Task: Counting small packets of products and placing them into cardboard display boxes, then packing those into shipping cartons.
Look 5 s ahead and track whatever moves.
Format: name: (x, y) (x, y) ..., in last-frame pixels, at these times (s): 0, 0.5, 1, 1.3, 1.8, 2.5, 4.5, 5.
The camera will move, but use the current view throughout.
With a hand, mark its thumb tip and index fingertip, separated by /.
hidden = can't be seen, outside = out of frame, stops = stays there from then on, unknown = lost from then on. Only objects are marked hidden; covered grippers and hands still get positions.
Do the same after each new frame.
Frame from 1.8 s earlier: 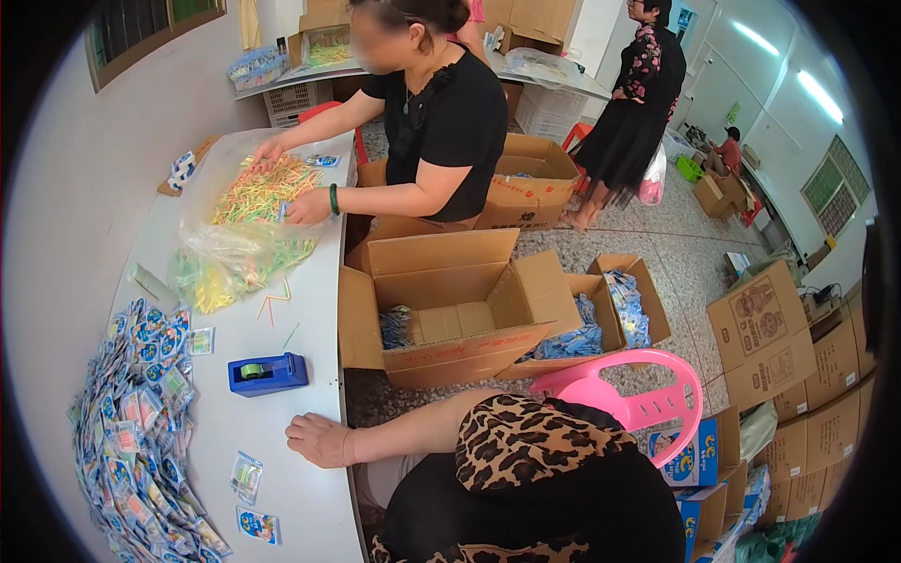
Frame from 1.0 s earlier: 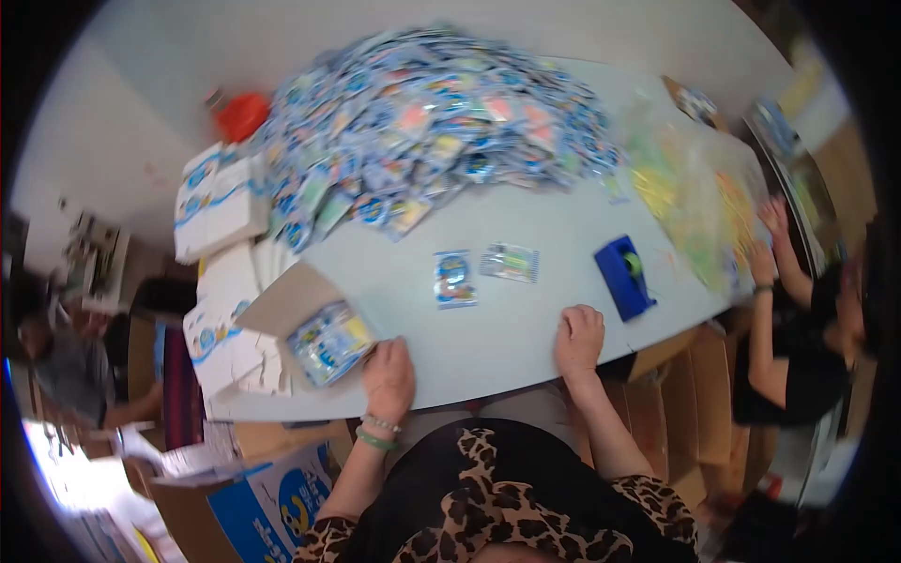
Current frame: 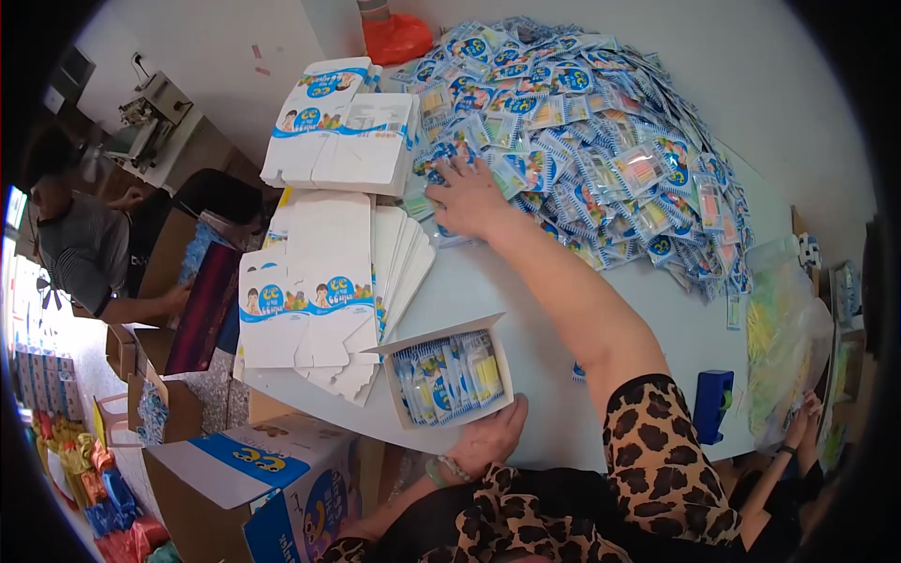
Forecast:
stack of blue candy packets: (589, 339) (540, 325) (535, 349) (535, 349) (535, 349) (506, 380) (519, 380) (516, 383)
blue packet of orange candy sticks: hidden hidden hidden hidden hidden (642, 364) (640, 333) (589, 406)
left hand: (509, 420)/(516, 400) (519, 415)/(524, 401) (518, 414)/(523, 401) (515, 417)/(520, 408) (516, 407)/(517, 398) (536, 406)/(538, 385) (529, 395)/(534, 377) (526, 395)/(535, 377)
right hand: (446, 210)/(436, 190) (572, 340)/(559, 314) (446, 190)/(439, 161) (466, 248)/(457, 220) (572, 357)/(568, 331) (555, 422)/(559, 408) (641, 345)/(651, 333) (611, 391)/(611, 381)

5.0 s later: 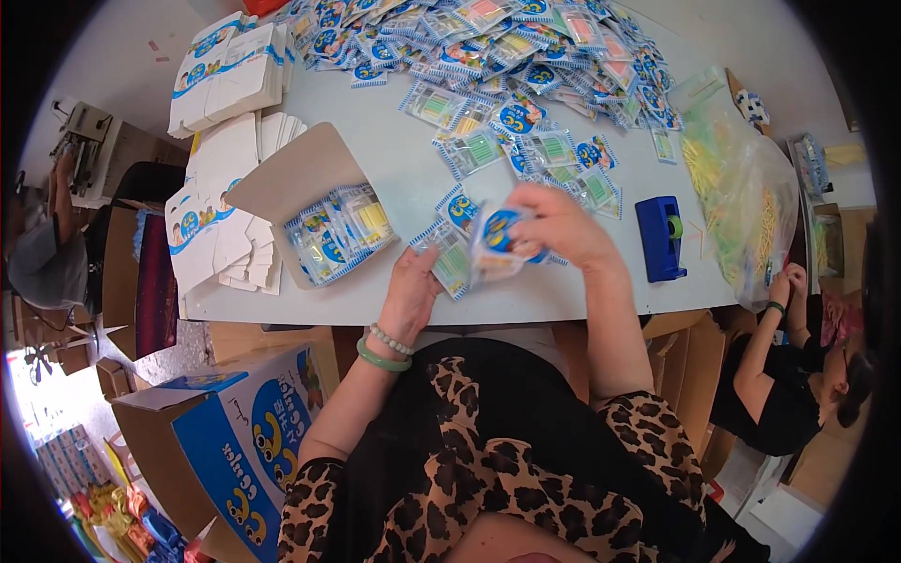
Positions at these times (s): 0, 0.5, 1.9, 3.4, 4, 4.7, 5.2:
blue candy packet: (460, 211) (468, 208) (505, 232) hidden hidden hidden hidden
small bunch of blue candy packets: hidden hidden hidden (528, 238) (560, 220) (468, 260) hidden
left hand: (436, 247)/(444, 230) (439, 253)/(441, 232) (436, 254)/(435, 232) (439, 253)/(444, 244) (447, 265)/(442, 242) (446, 257)/(445, 236) (440, 257)/(442, 246)
right hand: (517, 215)/(514, 205) (477, 217)/(488, 201) (500, 231)/(495, 211) (527, 236)/(529, 233) (552, 227)/(579, 213) (473, 265)/(480, 247) (512, 240)/(516, 229)

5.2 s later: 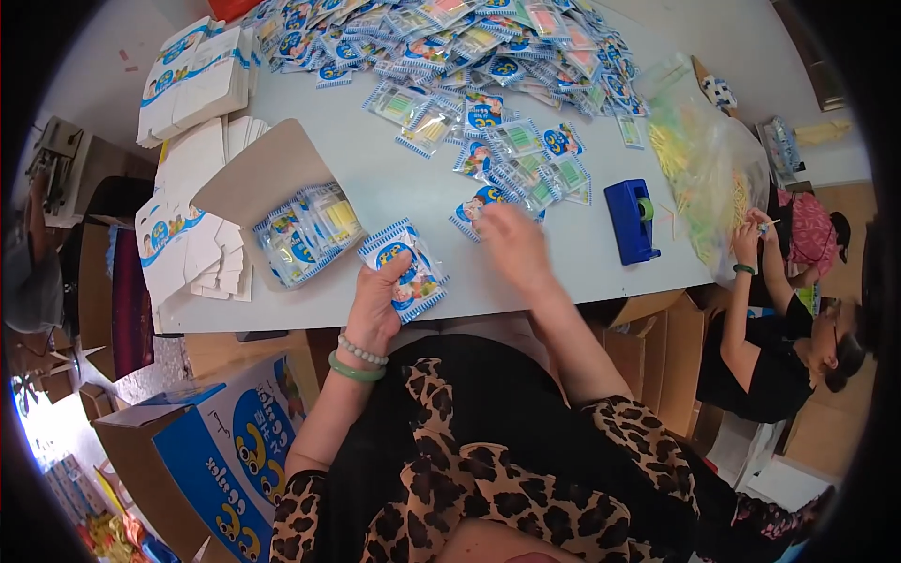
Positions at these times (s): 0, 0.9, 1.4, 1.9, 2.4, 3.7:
small bunch of blue candy packets: hidden (570, 172) (561, 168) (562, 184) (567, 191) (503, 179)
right hand: (480, 231)/(483, 220) (575, 182)/(572, 176) (571, 173)/(574, 152) (558, 191)/(579, 174) (573, 206)/(577, 185) (519, 201)/(523, 179)

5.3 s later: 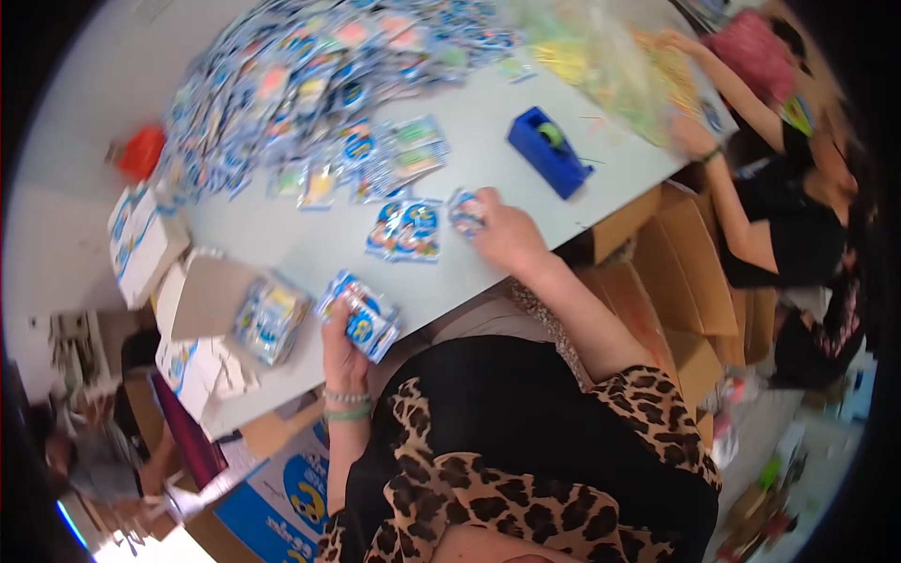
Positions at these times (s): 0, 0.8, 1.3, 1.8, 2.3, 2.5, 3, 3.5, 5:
stack of blue candy packets: (360, 315) (354, 304) (358, 295) (350, 314) stops
small bunch of blue candy packets: (469, 213) (440, 215) (367, 288) hidden hidden hidden hidden hidden hidden
small bunch of blue candy packets: hidden hidden hidden (416, 132) (438, 166) (441, 174) (452, 174) (409, 176) (406, 227)
left hand: (341, 300)/(349, 290) (331, 286)/(343, 273) (338, 286)/(347, 267) (344, 307)/(346, 290) (346, 308)/(348, 290) (347, 307)/(348, 289) (345, 311)/(345, 291) (345, 310)/(347, 289) (339, 318)/(342, 302)
right hand: (469, 225)/(480, 200) (438, 238)/(437, 219) (371, 309)/(368, 293) (405, 172)/(397, 148) (454, 184)/(443, 156) (459, 186)/(459, 171) (475, 181)/(478, 172) (431, 176)/(427, 158) (429, 241)/(422, 223)

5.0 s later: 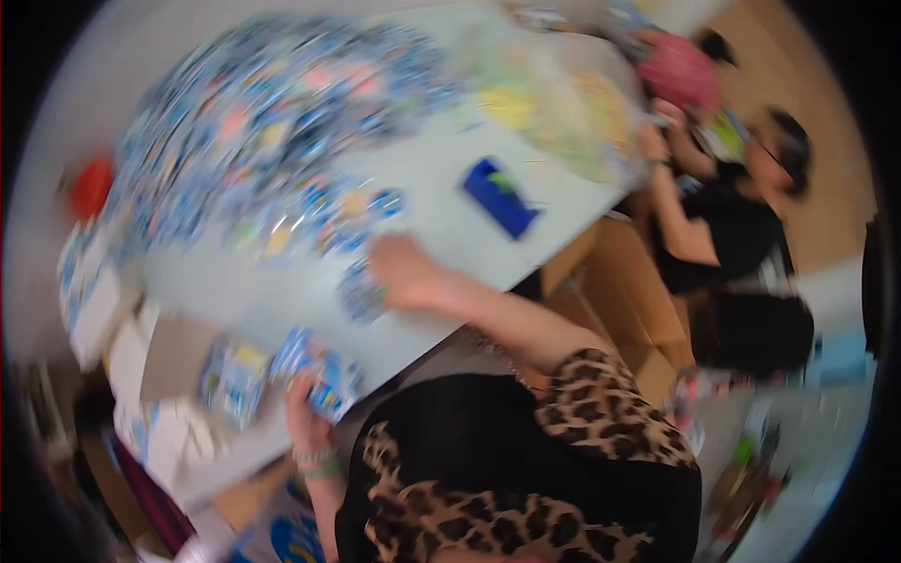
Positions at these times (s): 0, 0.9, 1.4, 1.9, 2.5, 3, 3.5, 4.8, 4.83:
open cardboard display box: (228, 379) (228, 379) (228, 379) (228, 379) (228, 379) (228, 379) (228, 379) (246, 383) (246, 383)
stack of blue candy packets: (318, 373) (309, 358) (333, 375) (329, 375) (317, 342) (319, 345) (304, 359) (249, 384) (249, 384)
small bunch of blue candy packets: (366, 281) (354, 314) (360, 326) (353, 317) hidden hidden hidden hidden hidden
left hand: (306, 377)/(307, 360) (283, 352)/(292, 325) (315, 374)/(324, 341) (306, 375)/(328, 364) (302, 324)/(298, 310) (309, 331)/(300, 317) (284, 384)/(285, 359) (244, 376)/(214, 376) (245, 376)/(215, 376)
right hand: (389, 293)/(380, 275) (358, 334)/(357, 296) (361, 341)/(364, 312) (354, 332)/(358, 305) (333, 365)/(308, 332) (323, 372)/(318, 294) (305, 396)/(304, 308) (310, 398)/(311, 400) (310, 398)/(311, 400)

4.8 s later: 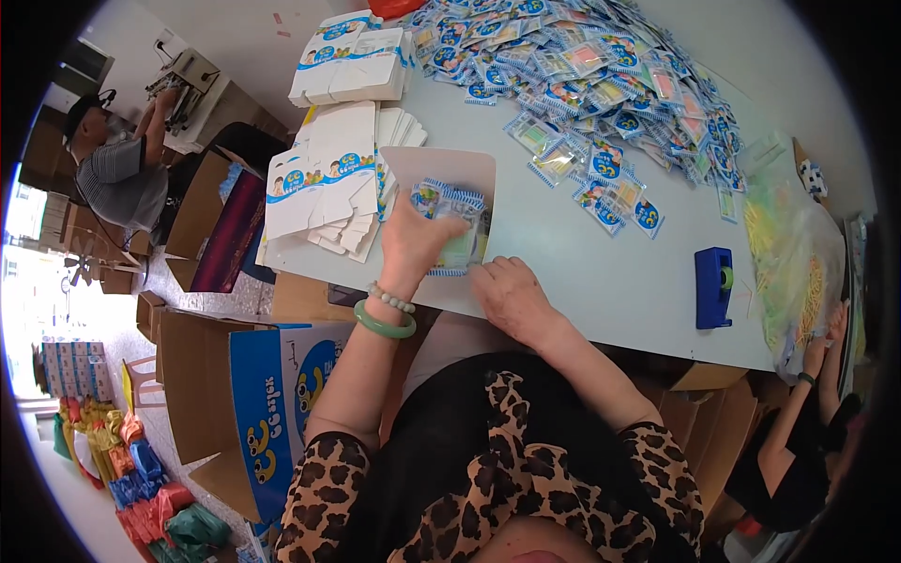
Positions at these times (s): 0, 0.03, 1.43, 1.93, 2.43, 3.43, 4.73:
open cardboard display box: (448, 225) (449, 224) (404, 215) (406, 216) (404, 216) (408, 223) (373, 220)
left hand: (456, 219)/(426, 197) (457, 220)/(427, 197) (437, 219)/(424, 219) (452, 221)/(434, 201) (459, 248)/(463, 219) (406, 214)/(418, 205) (393, 217)/(412, 203)
right hand: (483, 283)/(484, 285) (483, 284)/(484, 285) (479, 271)/(481, 232) (466, 258)/(468, 227) (508, 214)/(509, 193) (474, 220)/(489, 195) (441, 263)/(432, 249)

